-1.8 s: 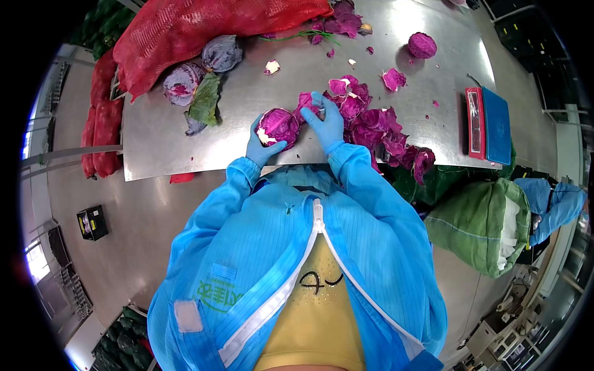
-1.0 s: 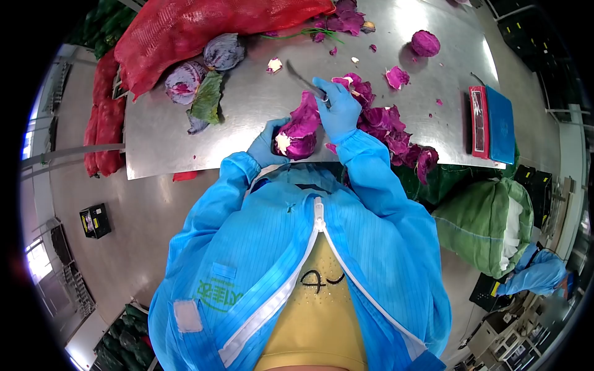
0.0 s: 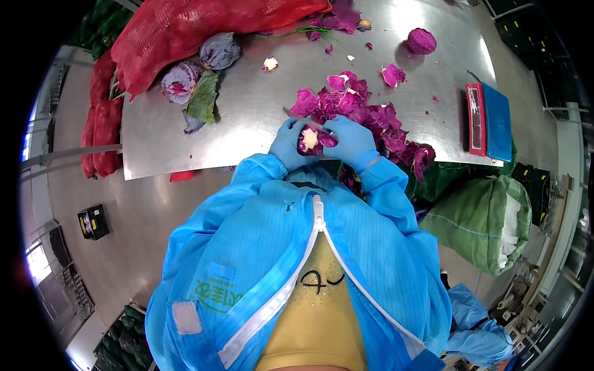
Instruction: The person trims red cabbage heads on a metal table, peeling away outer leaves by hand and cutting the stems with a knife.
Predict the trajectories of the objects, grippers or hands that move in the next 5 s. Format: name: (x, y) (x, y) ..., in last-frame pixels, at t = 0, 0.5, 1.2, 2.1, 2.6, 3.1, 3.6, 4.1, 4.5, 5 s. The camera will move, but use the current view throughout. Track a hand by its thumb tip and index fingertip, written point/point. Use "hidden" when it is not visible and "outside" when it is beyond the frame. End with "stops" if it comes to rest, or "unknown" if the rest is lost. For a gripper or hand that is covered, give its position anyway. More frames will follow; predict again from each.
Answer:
red cabbage head: (312, 140) (300, 131) (313, 127) (306, 137) (297, 130) (292, 127) (286, 127) (292, 126) (296, 124) (296, 129)
small knife: (311, 123) (325, 123) (331, 133) (321, 121) (346, 112) (342, 115) (293, 119) (301, 114) (306, 110) (313, 105)
left hand: (318, 159)/(309, 120) (297, 122)/(284, 119) (318, 152)/(309, 105) (300, 156)/(304, 105) (298, 151)/(289, 114) (277, 125)/(292, 118) (297, 144)/(273, 112) (301, 142)/(277, 111) (303, 140)/(279, 109) (302, 147)/(278, 113)
right hand: (327, 147)/(328, 131) (313, 134)/(317, 119) (315, 144)/(329, 125) (312, 138)/(323, 126) (336, 126)/(343, 112) (328, 125)/(329, 116) (301, 133)/(303, 115) (303, 128)/(305, 112) (305, 126)/(308, 110) (314, 115)/(317, 107)

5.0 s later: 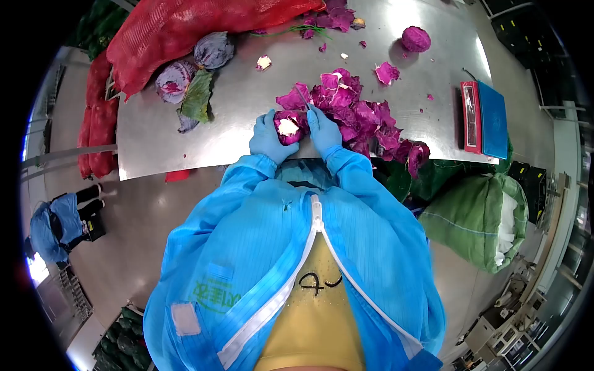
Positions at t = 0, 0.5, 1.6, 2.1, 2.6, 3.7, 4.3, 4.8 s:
red cabbage head: (289, 127) (284, 130) (261, 126) (268, 136) (261, 130) (263, 142) (268, 137) (271, 120)
small knife: (306, 103) (307, 115) (287, 121) (302, 83) (284, 121) (296, 118) (326, 104) (295, 119)
left hand: (295, 145)/(271, 111) (290, 149)/(269, 113) (265, 124)/(244, 118) (248, 121)/(266, 122) (234, 122)/(266, 115) (250, 123)/(287, 133) (242, 120)/(280, 123) (276, 135)/(254, 119)
right hand: (306, 113)/(310, 105) (303, 119)/(313, 113) (278, 137)/(286, 129) (308, 97)/(312, 92) (270, 141)/(284, 116) (285, 136)/(283, 119) (312, 116)/(321, 108) (287, 132)/(293, 112)

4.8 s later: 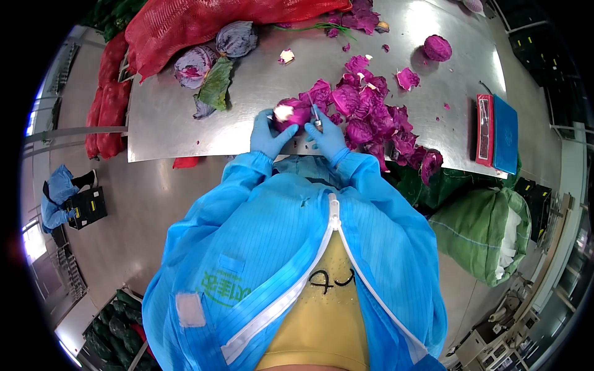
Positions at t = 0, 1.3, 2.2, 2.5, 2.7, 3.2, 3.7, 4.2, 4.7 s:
red cabbage head: (291, 114) (305, 110) (304, 112) (302, 113) (297, 110) (291, 116) (292, 118) (291, 115) (293, 112)
small knife: (316, 116) hidden (319, 97) (326, 102) (350, 104) (319, 106) (312, 99) (314, 113) (312, 106)
curled purple cabbage leaf: hidden hidden hidden (328, 94) (338, 107) (329, 116) (318, 126) stops
left hand: (295, 129)/(274, 112) (312, 131)/(288, 93) (312, 132)/(284, 96) (310, 132)/(284, 95) (308, 128)/(276, 99) (300, 137)/(276, 102) (297, 141)/(279, 101) (297, 136)/(277, 101) (297, 129)/(282, 99)
right hand: (306, 127)/(313, 109) (314, 115)/(322, 100) (318, 110)/(321, 105) (317, 109)/(324, 105) (333, 111)/(335, 112) (308, 107)/(315, 101) (300, 106)/(310, 104) (298, 123)/(311, 110) (311, 126)/(319, 118)

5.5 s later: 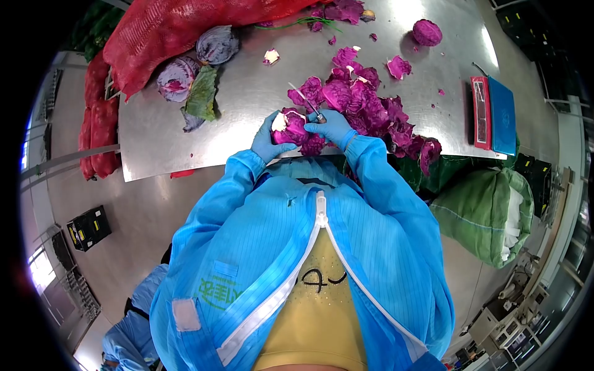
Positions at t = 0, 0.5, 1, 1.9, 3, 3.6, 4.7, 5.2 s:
small knife: (313, 109) (321, 113) (315, 110) (304, 106) (306, 110) (332, 111) (305, 132) (341, 91)
left hand: (295, 148)/(279, 111) (295, 149)/(280, 111) (295, 152)/(279, 112) (295, 154)/(278, 113) (294, 150)/(278, 111) (278, 138)/(271, 121) (266, 121)/(288, 123) (269, 120)/(301, 123)
right hand: (304, 127)/(309, 123) (315, 120)/(320, 115) (308, 124)/(307, 116) (310, 116)/(306, 113) (301, 118)/(304, 112) (321, 114)/(323, 115) (306, 141)/(311, 121) (340, 106)/(345, 99)

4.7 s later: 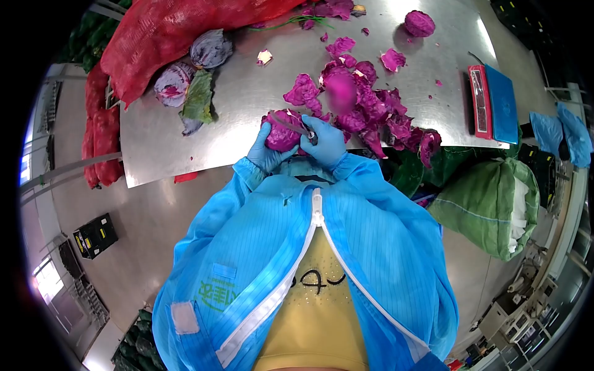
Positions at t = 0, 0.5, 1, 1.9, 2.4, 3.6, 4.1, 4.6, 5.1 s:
small knife: (300, 129) (335, 86) (327, 117) (298, 117) (298, 121) (288, 118) (287, 119) (290, 114) hidden
white cabbage stem slice: hidden hidden hidden hidden (290, 108) (259, 78) stops
left hand: (262, 120)/(284, 122) (264, 120)/(297, 121) (254, 120)/(292, 117) (293, 136)/(269, 102) (294, 138)/(269, 103) (294, 149)/(271, 111) (296, 146)/(267, 113) (298, 145)/(267, 113) (297, 147)/(265, 118)
right hand: (302, 138)/(306, 118) (335, 102)/(339, 94) (311, 120)/(319, 90) (301, 129)/(310, 121) (305, 134)/(311, 129) (300, 130)/(298, 111) (297, 131)/(296, 111) (297, 127)/(298, 110) (299, 123)/(302, 116)

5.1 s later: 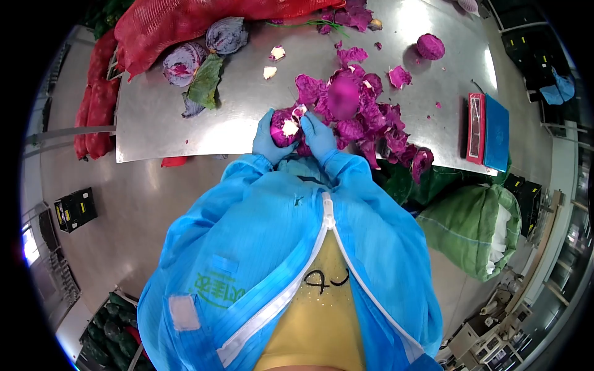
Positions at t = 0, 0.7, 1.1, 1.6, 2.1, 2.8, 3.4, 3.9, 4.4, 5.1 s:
small knife: hidden hidden hidden (309, 113) (293, 109) (328, 112) (314, 108) (326, 110) (326, 110) (324, 115)
left hand: (296, 146)/(270, 112) (293, 147)/(273, 110) (295, 148)/(272, 110) (294, 148)/(273, 113) (296, 147)/(276, 111) (288, 138)/(263, 111) (282, 129)/(290, 115) (281, 134)/(291, 120) (282, 137)/(292, 127) (282, 134)/(284, 114)
right hand: (302, 122)/(305, 117) (301, 126)/(302, 114) (299, 124)/(302, 115) (298, 119)/(303, 111) (301, 123)/(306, 119) (314, 123)/(321, 122) (296, 131)/(310, 109) (314, 120)/(312, 118) (313, 131)/(315, 126) (314, 125)/(312, 128)

